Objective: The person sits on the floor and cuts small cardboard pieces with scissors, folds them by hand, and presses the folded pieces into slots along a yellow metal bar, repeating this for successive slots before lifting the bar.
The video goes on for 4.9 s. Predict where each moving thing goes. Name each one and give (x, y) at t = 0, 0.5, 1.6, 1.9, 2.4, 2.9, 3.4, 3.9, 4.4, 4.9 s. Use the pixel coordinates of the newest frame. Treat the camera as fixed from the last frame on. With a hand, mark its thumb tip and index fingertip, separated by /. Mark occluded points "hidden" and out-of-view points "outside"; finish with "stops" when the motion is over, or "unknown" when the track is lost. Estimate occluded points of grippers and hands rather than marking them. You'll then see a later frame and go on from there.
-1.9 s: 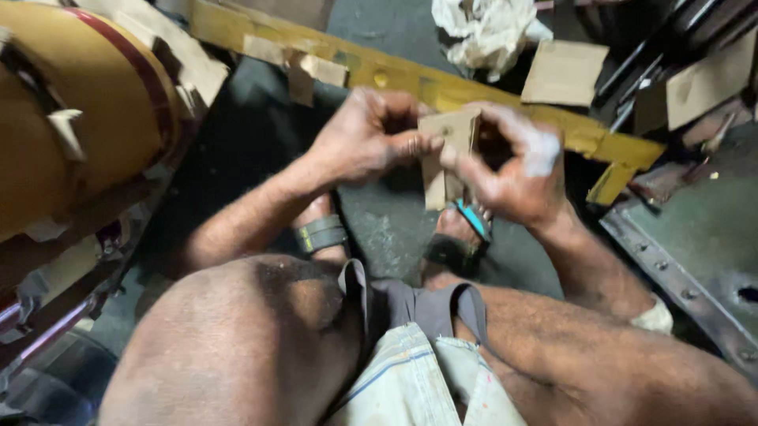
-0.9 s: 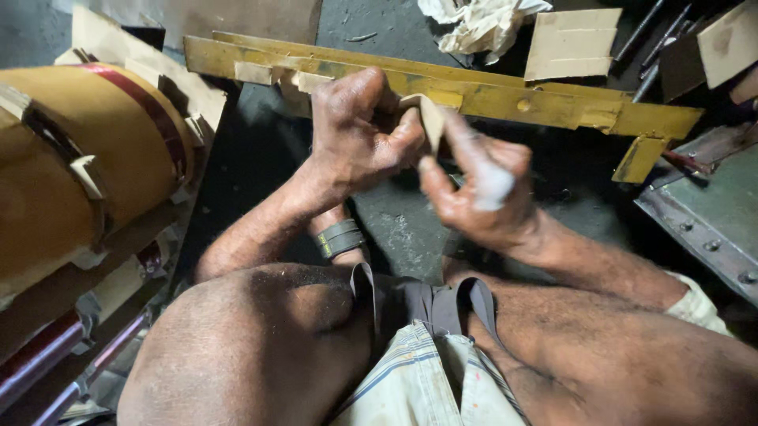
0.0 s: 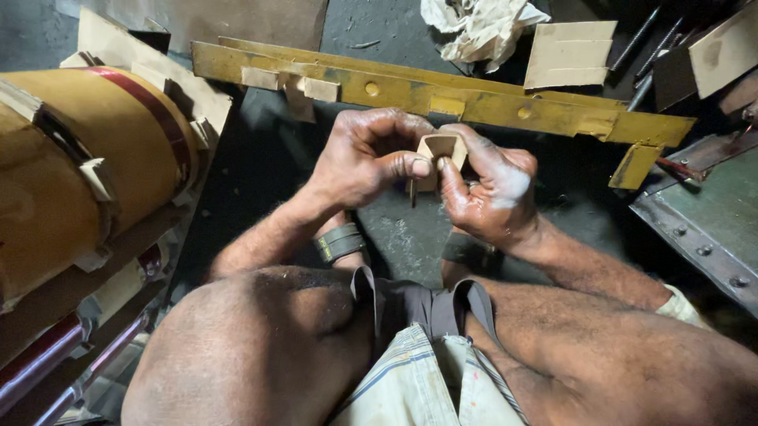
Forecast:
slit cardboard piece: (438, 154) (444, 161) (431, 199) (434, 189) (438, 179) (445, 174) (449, 142) (450, 124) (450, 120) (442, 118)
yellow metal channel bar: (441, 97) (441, 97) (441, 97) (441, 97) (441, 97) (441, 97) (441, 97) (441, 97) (423, 94) (434, 95)
left hand: (425, 164)/(426, 141) (426, 170)/(420, 147) (424, 225)/(437, 176) (420, 214)/(437, 169) (425, 192)/(438, 157) (434, 168)/(446, 151) (428, 122)/(436, 144) (427, 151)/(427, 107) (433, 130)/(445, 67) (430, 116)/(441, 68)
right hand: (441, 162)/(438, 130) (447, 173)/(446, 131) (446, 182)/(451, 173) (442, 173)/(448, 167) (456, 168)/(455, 141) (463, 156)/(465, 123) (452, 174)/(448, 138) (470, 146)/(464, 122) (465, 152)/(461, 105) (425, 143)/(450, 107)

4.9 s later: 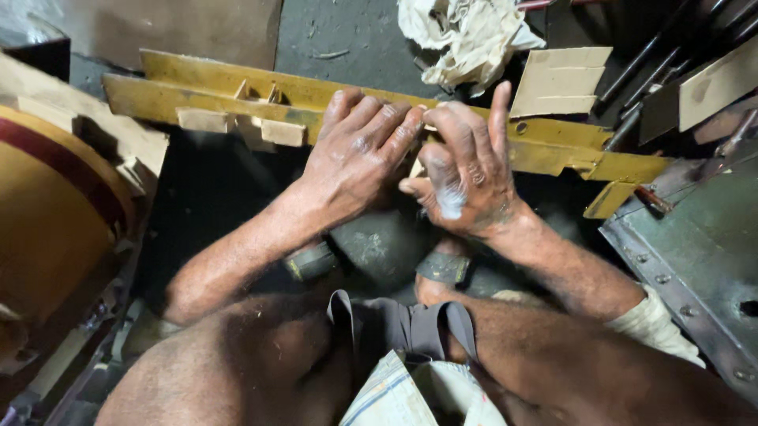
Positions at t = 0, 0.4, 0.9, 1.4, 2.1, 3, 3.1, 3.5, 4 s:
slit cardboard piece: (419, 160) (431, 161) (432, 159) (430, 162) (433, 144) (455, 136) (456, 135) (453, 130) (446, 145)
yellow metal channel bar: (409, 123) (406, 108) (406, 101) (419, 122) (399, 120) (408, 111) (409, 112) (405, 107) (401, 121)
left hand: (405, 153)/(419, 106) (404, 168)/(421, 107) (427, 198)/(418, 110) (434, 196)/(424, 103) (439, 152)/(430, 158) (424, 140)/(408, 132) (418, 135)/(402, 135) (438, 145)/(438, 133) (464, 146)/(445, 122)
right hand: (400, 187)/(428, 147) (448, 203)/(447, 82) (432, 200)/(419, 57) (456, 178)/(408, 60) (464, 146)/(413, 46) (488, 151)/(432, 31) (490, 151)/(432, 31) (488, 145)/(433, 29) (485, 163)/(423, 50)

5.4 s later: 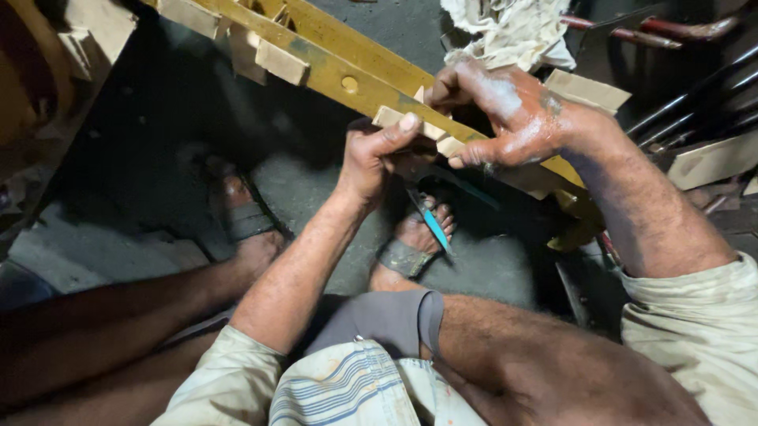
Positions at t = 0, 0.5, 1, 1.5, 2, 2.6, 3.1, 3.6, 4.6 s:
slit cardboard piece: (424, 128) (423, 147) (417, 176) (474, 330) (454, 300) (424, 301) (457, 301) (474, 272) (498, 260)
yellow metal channel bar: (393, 90) (393, 97) (411, 122) stops
left hand: (406, 121)/(424, 117) (401, 120)/(399, 139) (412, 122)/(406, 109) (415, 236)/(431, 203) (433, 246)/(436, 221) (452, 173)/(444, 194) (460, 158)/(472, 186) (481, 169)/(457, 184) (480, 247)/(492, 209)
right hand: (458, 164)/(443, 92) (452, 162)/(436, 59) (439, 146)/(448, 123) (523, 207)/(520, 180) (502, 212)/(495, 183) (479, 273)/(457, 244) (501, 251)/(488, 223) (499, 223)/(481, 194) (496, 235)/(520, 226)

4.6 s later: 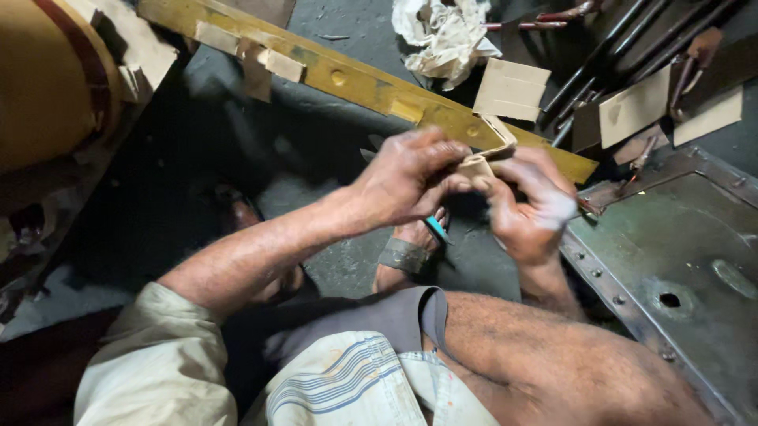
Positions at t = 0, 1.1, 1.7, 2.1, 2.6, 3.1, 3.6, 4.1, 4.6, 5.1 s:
slit cardboard piece: (483, 154) (396, 131) (421, 115) (421, 109) (422, 118) (386, 98) stops
slit cardboard piece: (512, 90) (512, 90) (512, 90) (512, 90) (512, 90) (504, 95) (494, 162) (466, 181) (463, 160) (448, 170)
left hand: (471, 187)/(472, 151) (396, 177)/(382, 136) (391, 137)/(388, 121) (395, 112)/(411, 82) (390, 110)/(390, 99) (390, 31)/(383, 21) (479, 148)/(482, 137) (453, 154)/(428, 145) (446, 139)/(419, 130) (431, 124)/(439, 123)
right hand: (482, 174)/(497, 158) (412, 166)/(412, 159) (409, 150)/(418, 126) (417, 134)/(417, 100) (407, 126)/(426, 86) (512, 96)/(533, 67) (509, 170)/(513, 148) (484, 174)/(485, 161) (460, 175)/(466, 149) (470, 177)/(465, 157)

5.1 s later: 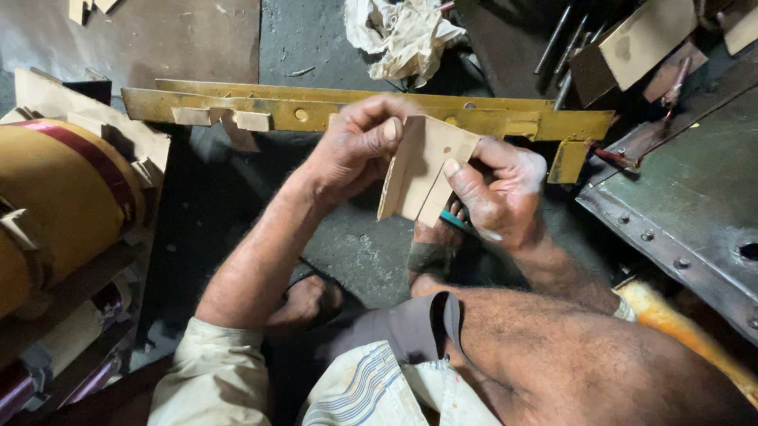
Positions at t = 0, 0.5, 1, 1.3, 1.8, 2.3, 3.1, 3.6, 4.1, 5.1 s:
slit cardboard piece: (426, 169) (418, 172) (433, 159) (426, 146) (465, 113) (486, 82) (470, 97) (493, 97) (483, 119) (464, 112)
left hand: (397, 128)/(411, 122) (429, 157)/(418, 145) (420, 125)/(416, 142) (417, 99)/(421, 115) (422, 118)/(422, 104) (431, 127)/(431, 114) (416, 130)/(391, 130) (420, 134)/(425, 118) (438, 143)/(433, 131) (431, 145)/(435, 98)
right hand: (456, 168)/(446, 149) (435, 182)/(432, 153) (427, 178)/(427, 148) (427, 174)/(429, 130) (512, 108)/(542, 40) (471, 138)/(462, 134) (447, 149)/(450, 133) (461, 142)/(459, 137) (451, 157)/(451, 145) (451, 171)/(451, 150)

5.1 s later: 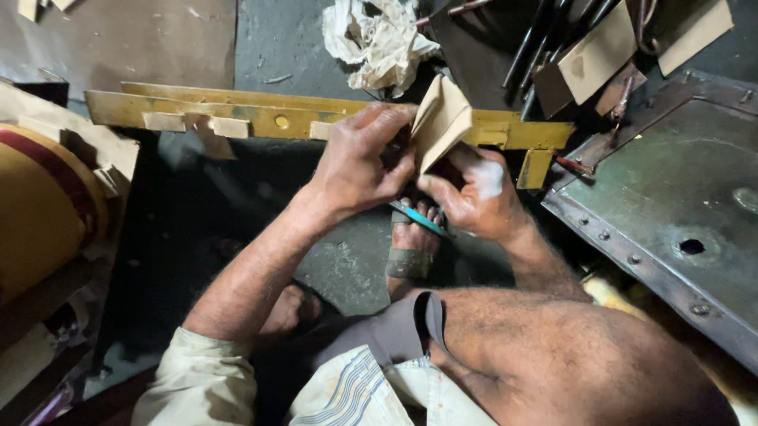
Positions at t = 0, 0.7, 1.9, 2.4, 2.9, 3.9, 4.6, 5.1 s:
slit cardboard piece: (439, 122) (443, 195) (496, 181) (490, 179) (494, 158) (486, 164) (479, 159) (474, 141)
yellow metal channel bar: (329, 114) (329, 114) (348, 133) (346, 133) (349, 135) (342, 136) (333, 126) (320, 121)
left hand: (408, 153)/(412, 109) (414, 180)/(437, 157) (447, 163)/(471, 115) (450, 162)/(475, 116) (453, 169)/(483, 128) (459, 154)/(486, 119) (470, 170)/(479, 138) (463, 150)/(469, 127)
right hand: (428, 178)/(427, 158) (431, 199)/(450, 164) (464, 195)/(509, 193) (464, 187)/(503, 183) (467, 166)/(523, 119) (489, 197)/(529, 164) (483, 163)/(476, 150) (473, 150)/(483, 141)

